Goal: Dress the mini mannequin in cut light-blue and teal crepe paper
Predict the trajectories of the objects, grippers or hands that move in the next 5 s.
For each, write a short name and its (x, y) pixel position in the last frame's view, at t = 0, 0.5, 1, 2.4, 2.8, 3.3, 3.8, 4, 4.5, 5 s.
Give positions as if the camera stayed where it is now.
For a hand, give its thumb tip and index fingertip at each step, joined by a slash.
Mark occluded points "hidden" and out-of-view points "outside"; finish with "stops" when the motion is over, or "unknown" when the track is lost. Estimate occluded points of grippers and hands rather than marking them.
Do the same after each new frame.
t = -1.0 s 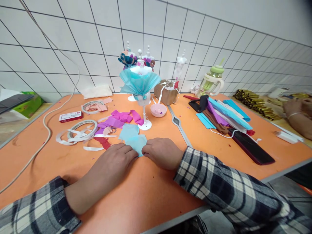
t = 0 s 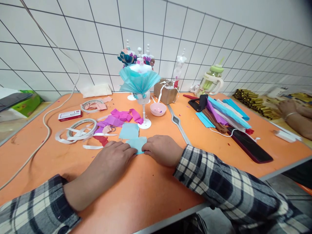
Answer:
light-blue crepe paper piece: (137, 145) (139, 147) (139, 150) (138, 153) (138, 156) (134, 154) (131, 153) (130, 151) (143, 135) (138, 131)
left hand: (130, 155)/(136, 156) (130, 156)/(136, 154) (130, 155)/(136, 155) (138, 153)/(141, 152) (137, 153)/(138, 157) (135, 154)/(138, 160) (136, 149)/(139, 152) (136, 149)/(140, 151) (144, 136)/(147, 138) (142, 130)/(144, 130)
right hand: (145, 152)/(147, 153) (145, 152)/(146, 151) (145, 152)/(147, 153) (143, 153)/(143, 154) (142, 154)/(144, 155) (142, 157)/(144, 159) (154, 121)/(152, 119) (150, 116)/(149, 118) (147, 116)/(147, 117) (152, 115)/(149, 119)

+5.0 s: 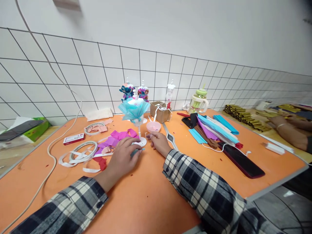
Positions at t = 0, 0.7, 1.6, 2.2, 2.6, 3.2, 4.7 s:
light-blue crepe paper piece: (136, 151) (130, 157) (136, 156) (132, 161) (138, 171) (135, 161) (132, 169)
left hand: (139, 150)/(141, 150) (133, 154)/(133, 158) (136, 156)/(136, 160) (139, 162)/(137, 159) (144, 175)/(142, 172) (143, 162)/(139, 163) (141, 162)/(140, 163)
right hand: (149, 135)/(146, 139) (133, 156)/(137, 159) (133, 157)/(139, 159) (138, 164)/(138, 160) (144, 169)/(141, 162) (143, 160)/(141, 159) (140, 162)/(139, 158)

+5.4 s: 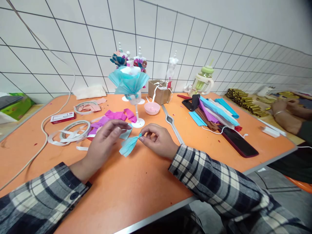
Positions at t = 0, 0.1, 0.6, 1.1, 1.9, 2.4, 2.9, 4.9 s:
light-blue crepe paper piece: (130, 145) (131, 146) (132, 147) (131, 136) (134, 133) (140, 132) (145, 138) (155, 117)
left hand: (125, 130)/(128, 127) (132, 140)/(131, 130) (138, 144)/(138, 145) (131, 132)/(130, 133) (143, 140)/(138, 140) (142, 140)/(138, 141) (143, 149)/(140, 137) unknown
right hand: (139, 139)/(140, 138) (139, 139)/(141, 137) (139, 141)/(140, 133) (141, 139)/(138, 134) (139, 132)/(142, 134) (145, 129)/(145, 124) (149, 125)/(150, 130) (149, 125)/(150, 125)

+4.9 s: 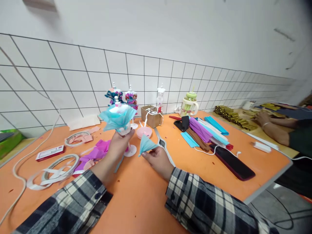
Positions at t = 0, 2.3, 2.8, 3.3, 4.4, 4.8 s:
light-blue crepe paper piece: (146, 145) (118, 110) (112, 112) (119, 120) (129, 124) (96, 116)
mini mannequin with light-blue paper skirt: hidden hidden (95, 136) (108, 138) (117, 147) (94, 133)
right hand: (140, 154)/(141, 153) (111, 130)/(123, 128) (108, 131)/(119, 127) (119, 118)/(135, 123) (132, 122)/(128, 111) (125, 156)/(130, 155)

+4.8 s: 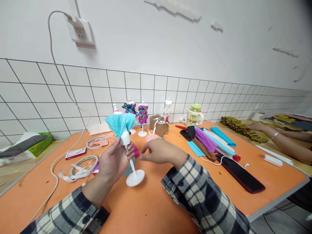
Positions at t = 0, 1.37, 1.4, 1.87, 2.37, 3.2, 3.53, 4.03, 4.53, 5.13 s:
light-blue crepe paper piece: (122, 124) (132, 130) (132, 131) (133, 130) (131, 130) (133, 132) (132, 133) (134, 132) (137, 134) (137, 132)
mini mannequin with light-blue paper skirt: (125, 135) (131, 142) (131, 142) (132, 142) (134, 141) (132, 143) (131, 144) (132, 143) (134, 145) (138, 146)
left hand: (124, 137)/(128, 142) (137, 142)/(135, 149) (137, 142)/(135, 148) (139, 143)/(135, 149) (136, 147)/(135, 149) unknown
right hand: (140, 157)/(144, 157) (132, 143)/(135, 140) (131, 143)/(135, 140) (134, 141)/(139, 140) (139, 138)/(141, 137) (135, 142)/(140, 142) (132, 149)/(138, 142) (138, 149)/(141, 148) (138, 148)/(143, 147) (139, 143)/(142, 143)

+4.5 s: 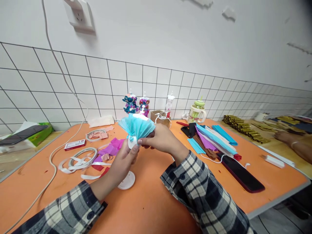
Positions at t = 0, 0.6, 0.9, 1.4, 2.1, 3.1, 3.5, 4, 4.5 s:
light-blue crepe paper piece: (136, 127) (137, 126) (135, 128) (126, 124) (156, 117) stops
mini mannequin with light-blue paper skirt: (133, 139) (137, 140) (135, 142) (122, 138) (151, 124) stops
white tape roll with loose backing strips: (83, 159) (83, 159) (83, 159) (83, 159) (83, 159) (83, 159) (86, 158) (81, 146) (108, 156)
left hand: (140, 144)/(137, 147) (135, 145)/(141, 151) (146, 153)/(140, 151) (135, 146)/(132, 148) (133, 166)/(136, 162) (115, 154)/(120, 150) (95, 161)/(88, 165) (85, 143)/(89, 146) (113, 169)/(118, 150)
right hand: (138, 143)/(142, 142) (139, 138)/(142, 138) (137, 141)/(144, 142) (137, 174)/(139, 170) (148, 144)/(150, 147) (158, 140)/(157, 140) (149, 153)/(146, 152) (145, 158)/(142, 157) (139, 161)/(137, 157)

